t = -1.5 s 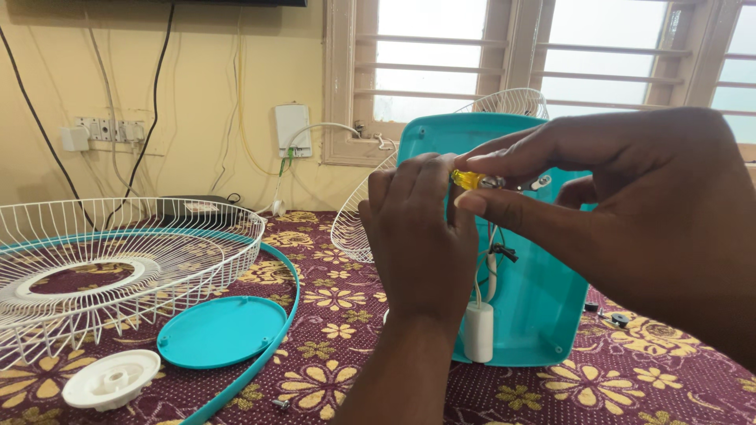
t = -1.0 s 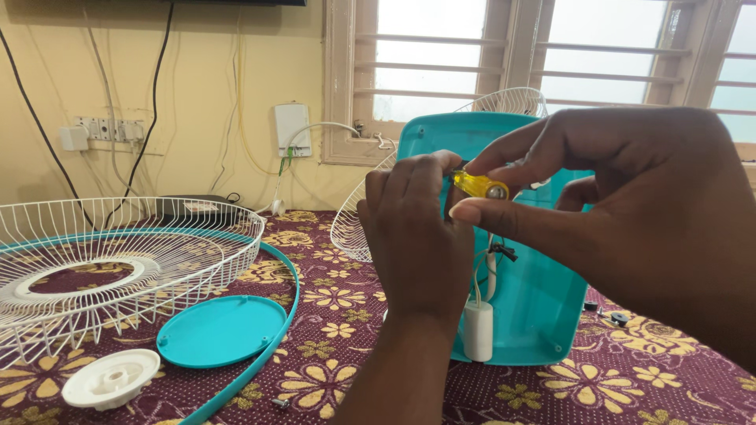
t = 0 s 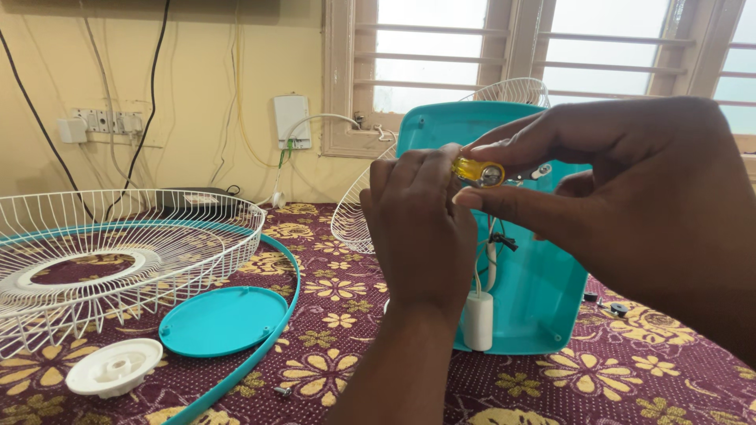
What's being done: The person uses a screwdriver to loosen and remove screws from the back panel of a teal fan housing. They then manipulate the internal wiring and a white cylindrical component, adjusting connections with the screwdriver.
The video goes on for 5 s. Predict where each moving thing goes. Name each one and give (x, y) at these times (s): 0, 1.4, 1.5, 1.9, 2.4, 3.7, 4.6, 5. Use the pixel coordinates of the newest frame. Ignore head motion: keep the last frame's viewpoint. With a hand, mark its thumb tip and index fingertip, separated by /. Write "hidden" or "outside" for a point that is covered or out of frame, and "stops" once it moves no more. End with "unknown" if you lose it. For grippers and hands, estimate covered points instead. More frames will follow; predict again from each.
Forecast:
yellow-handled screwdriver: (475, 171) (475, 181) (473, 186) (476, 195) (473, 181) (492, 168) (498, 133) (498, 132)
left hand: (460, 193)/(452, 146) (466, 208)/(449, 164) (459, 180)/(453, 160) (456, 195)/(460, 165) (453, 185)/(452, 151) (449, 172)/(443, 155) (446, 168)/(442, 155) (441, 167)/(441, 157)
right hand: (487, 194)/(493, 175) (477, 213)/(506, 191) (486, 222)/(504, 194) (478, 224)/(468, 187) (474, 212)/(487, 176) (502, 190)/(524, 185) (521, 137)/(498, 104) (520, 142)/(530, 108)

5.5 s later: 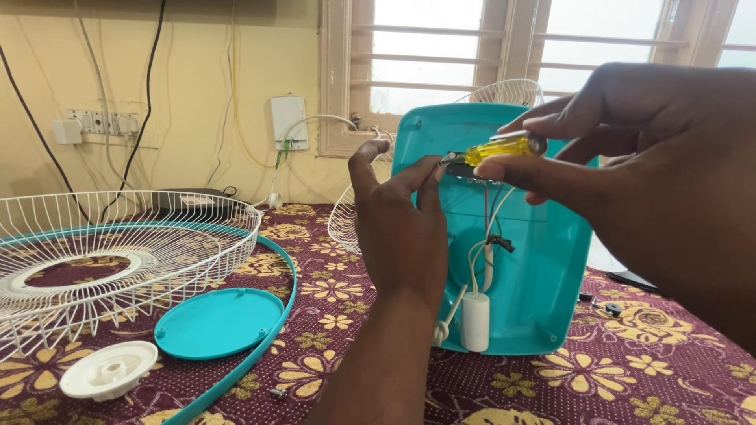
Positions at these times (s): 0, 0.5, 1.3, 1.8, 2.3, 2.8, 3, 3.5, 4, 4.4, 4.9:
yellow-handled screwdriver: (494, 150) (485, 159) (473, 161) (473, 164) (472, 170) (470, 179) (469, 181) (487, 155) stops
right hand: (498, 164)/(534, 143) (488, 189)/(486, 148) (487, 178)/(477, 153) (490, 178)/(486, 154) (489, 191)/(496, 186) (483, 210)/(511, 205) (481, 215)/(508, 210) (502, 174)/(517, 153) (506, 165)/(497, 136) (519, 156)/(508, 123) (515, 160)/(514, 136)

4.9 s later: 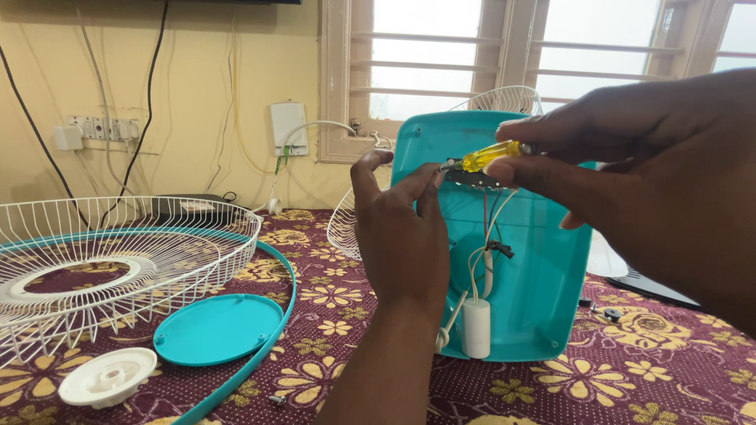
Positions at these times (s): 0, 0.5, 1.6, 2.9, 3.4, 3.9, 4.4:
yellow-handled screwdriver: (488, 156) (490, 170) (491, 162) (496, 145) (485, 153) (473, 163) (472, 154)
right hand: (512, 166)/(511, 143) (503, 183)/(521, 175) (522, 175)/(541, 176) (484, 153)/(522, 152) (496, 164)/(492, 135) (482, 183)/(473, 151) (492, 154)/(508, 142)

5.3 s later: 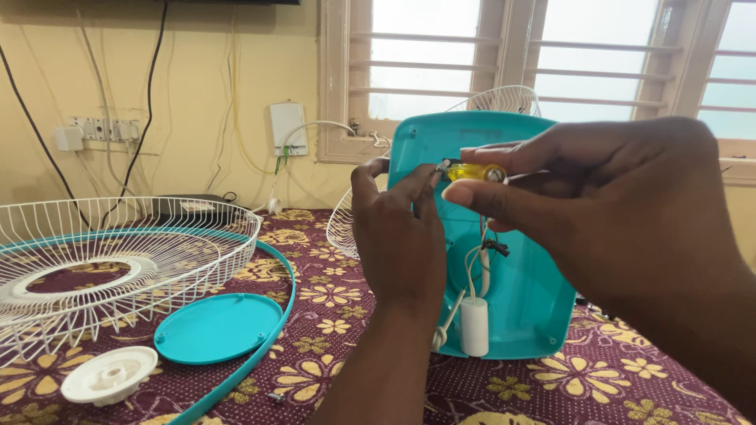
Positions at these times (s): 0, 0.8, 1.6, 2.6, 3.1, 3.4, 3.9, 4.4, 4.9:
yellow-handled screwdriver: (471, 174) (477, 157) (487, 164) (493, 162) (489, 153) (579, 199) (576, 326) (573, 329) (606, 350)
left hand: (431, 179)/(435, 165) (434, 178)/(434, 164) (434, 178)/(436, 164) (434, 176)/(437, 164) (435, 181)/(438, 163) (438, 176)/(436, 166) (440, 176)/(434, 170) (448, 207)/(423, 180) (282, 348)/(252, 287)
right hand: (472, 188)/(485, 168) (479, 180)/(492, 144) (480, 179)/(519, 170) (490, 189)/(501, 148) (507, 135)/(522, 131) (646, 123)/(609, 160) (625, 270)/(597, 293) (607, 274)/(596, 289) (612, 272)/(604, 289)

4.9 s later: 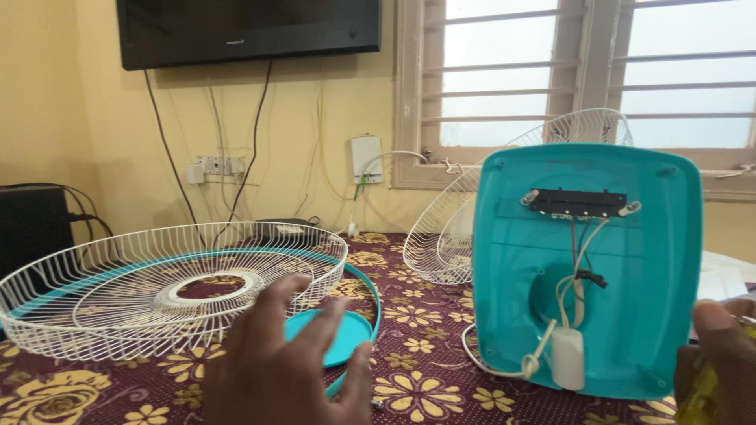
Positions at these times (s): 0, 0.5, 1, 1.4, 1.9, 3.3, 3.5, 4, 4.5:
yellow-handled screwdriver: (705, 390) (666, 400) (627, 359) (509, 367) (398, 409) (710, 403) (737, 409) (740, 410) (732, 378)
small silver screw: hidden hidden hidden hidden hidden (558, 327) (549, 332) (595, 365) hidden
left hand: (361, 355)/(336, 299) (326, 377)/(303, 315) (394, 424)/(392, 387) outside (352, 409)/(361, 387) (564, 337)/(552, 319) (558, 344)/(526, 305) (600, 383)/(560, 312) (602, 386)/(548, 310)
right hand: (708, 302)/(700, 321) (688, 314)/(674, 319) (634, 325)/(620, 321) (460, 372)/(471, 364) (386, 419)/(396, 414) (618, 368)/(633, 361) (638, 357)/(654, 352) (632, 368)/(648, 354) (632, 371)/(657, 356)

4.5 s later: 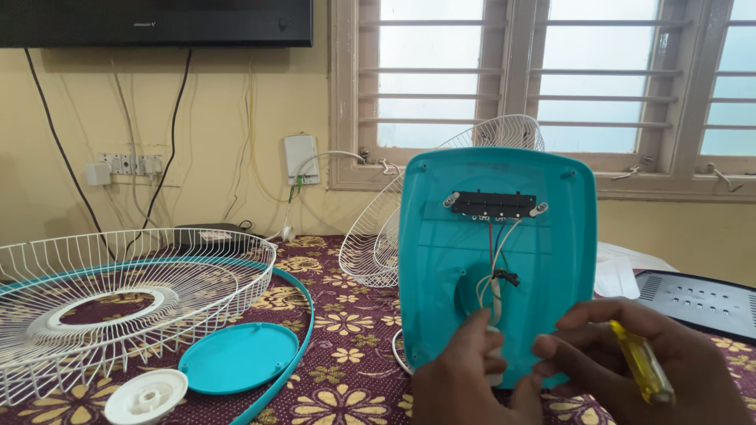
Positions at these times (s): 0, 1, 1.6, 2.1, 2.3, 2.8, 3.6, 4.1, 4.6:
yellow-handled screwdriver: (638, 360) (675, 371) (659, 377) (642, 375) (646, 380) (649, 379) (608, 357) (638, 380) (539, 406)
white cylindrical capacitor: hidden (496, 329) (507, 345) (516, 337) (517, 334) (517, 333) (517, 341) (493, 355) (493, 355)
left hand: (533, 378)/(486, 308) (517, 332)/(482, 353) (518, 303)/(457, 296) (499, 291)/(497, 301) (503, 298)/(508, 303) (525, 308)/(474, 298) (453, 319)/(440, 311) (401, 314)/(361, 307) (413, 354)/(401, 373)
right hand: (559, 360)/(579, 345) (577, 356)/(594, 335) (586, 361)/(592, 326) (570, 369)/(579, 338) (568, 367)/(573, 329) (554, 360)/(581, 338) (533, 353)/(574, 356) (551, 380)/(587, 368) (465, 402)/(514, 406)

